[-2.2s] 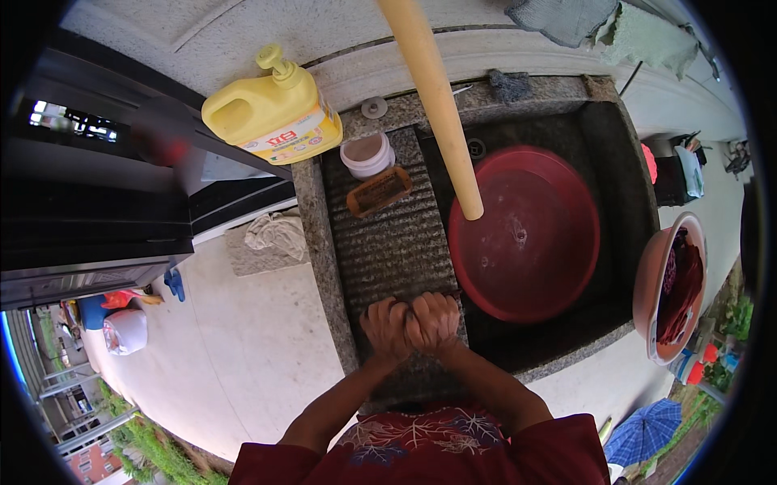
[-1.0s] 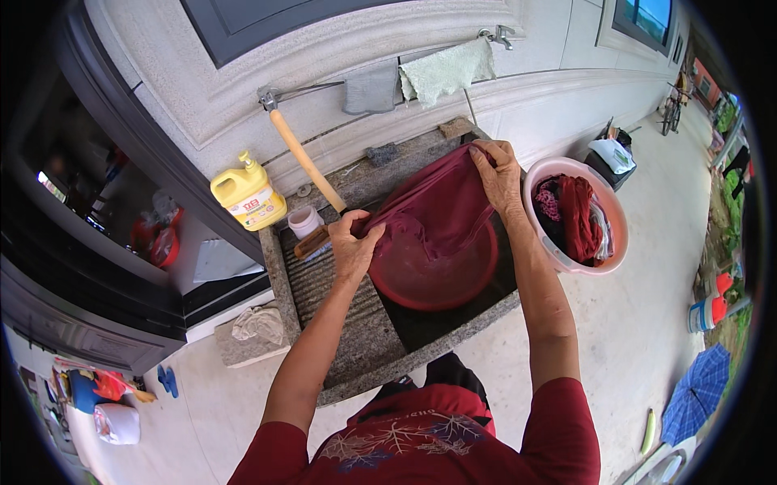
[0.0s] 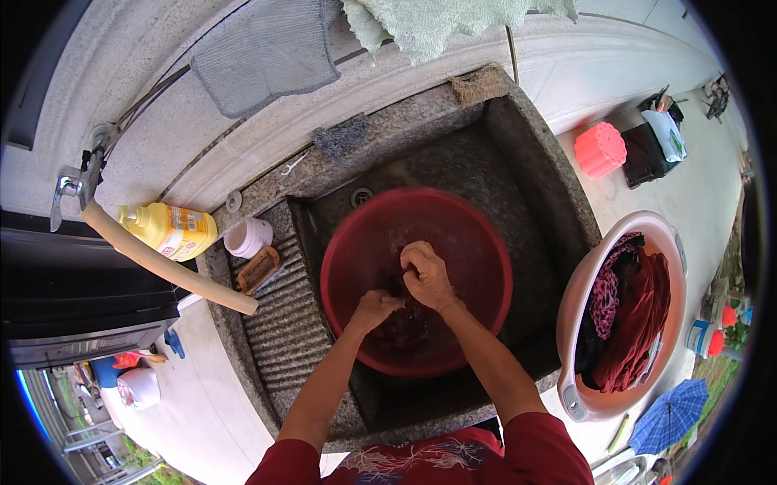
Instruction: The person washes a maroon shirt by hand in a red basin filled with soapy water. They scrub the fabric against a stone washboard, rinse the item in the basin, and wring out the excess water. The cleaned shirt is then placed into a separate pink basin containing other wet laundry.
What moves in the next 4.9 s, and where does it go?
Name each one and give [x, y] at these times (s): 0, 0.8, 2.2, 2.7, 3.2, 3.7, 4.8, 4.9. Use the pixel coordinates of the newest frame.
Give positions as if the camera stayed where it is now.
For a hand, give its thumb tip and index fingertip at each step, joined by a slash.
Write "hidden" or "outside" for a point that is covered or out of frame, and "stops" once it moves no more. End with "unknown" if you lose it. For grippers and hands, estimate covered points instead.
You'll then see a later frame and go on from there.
maroon shirt: [404, 309] [388, 290] [402, 284] [386, 316] [385, 282] [394, 308] [409, 308] [402, 315]
left hand: [403, 305]/[392, 293] [356, 258]/[387, 254] [350, 268]/[379, 263] [373, 269]/[383, 261] [356, 271]/[383, 261] [361, 277]/[373, 273] [378, 288]/[379, 296] [355, 280]/[360, 288]
right hand: [414, 271]/[409, 263] [385, 284]/[384, 264] [416, 270]/[416, 249] [361, 280]/[374, 285] [392, 279]/[393, 269] [344, 279]/[361, 290] [427, 268]/[436, 272] [425, 258]/[436, 261]

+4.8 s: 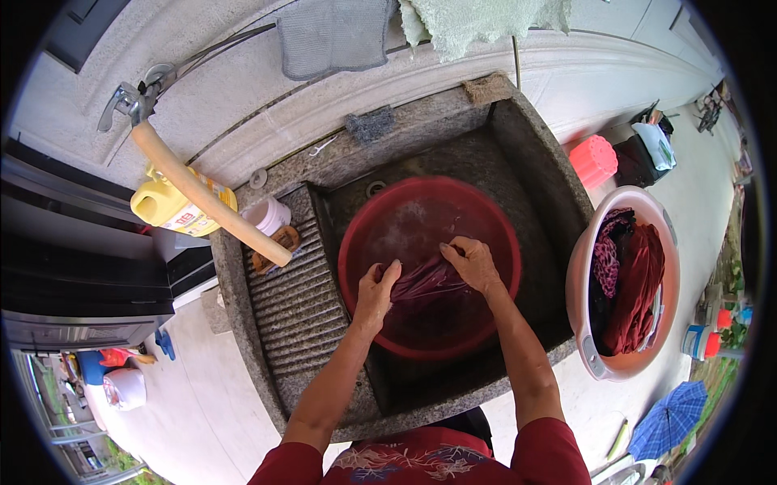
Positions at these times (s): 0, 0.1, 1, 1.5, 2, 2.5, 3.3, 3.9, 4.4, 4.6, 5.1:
maroon shirt: [425, 284] [425, 279] [438, 284] [426, 280] [429, 283] [419, 264] [426, 281] [424, 293] [395, 287] [418, 290] [398, 296]
left hand: [397, 262]/[396, 272] [383, 243]/[386, 253] [429, 308]/[424, 283] [396, 281]/[388, 262] [397, 257]/[412, 260] [351, 243]/[364, 247] [385, 241]/[400, 239] [395, 267]/[408, 263] [358, 241]/[383, 241] [374, 249]/[389, 240] [371, 305]/[372, 296]
right hand: [441, 246]/[448, 252] [447, 225]/[454, 231] [461, 280]/[467, 259] [457, 246]/[465, 242] [391, 235]/[397, 251] [460, 220]/[464, 222] [378, 225]/[385, 241] [384, 248]/[394, 263] [384, 259]/[381, 250] [374, 247]/[388, 255] [418, 258]/[420, 246]

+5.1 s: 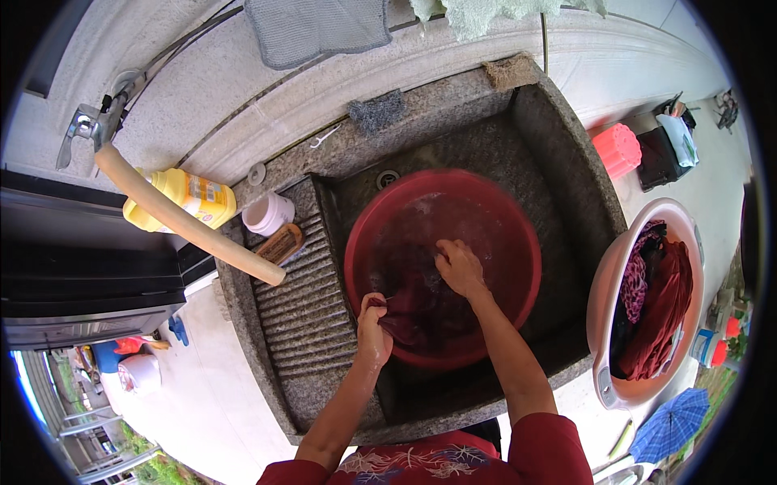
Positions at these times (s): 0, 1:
maroon shirt: [410, 298] [434, 267]
left hand: [381, 309]/[382, 299] [417, 259]/[399, 239]
right hand: [433, 258]/[436, 244] [457, 255]/[466, 241]

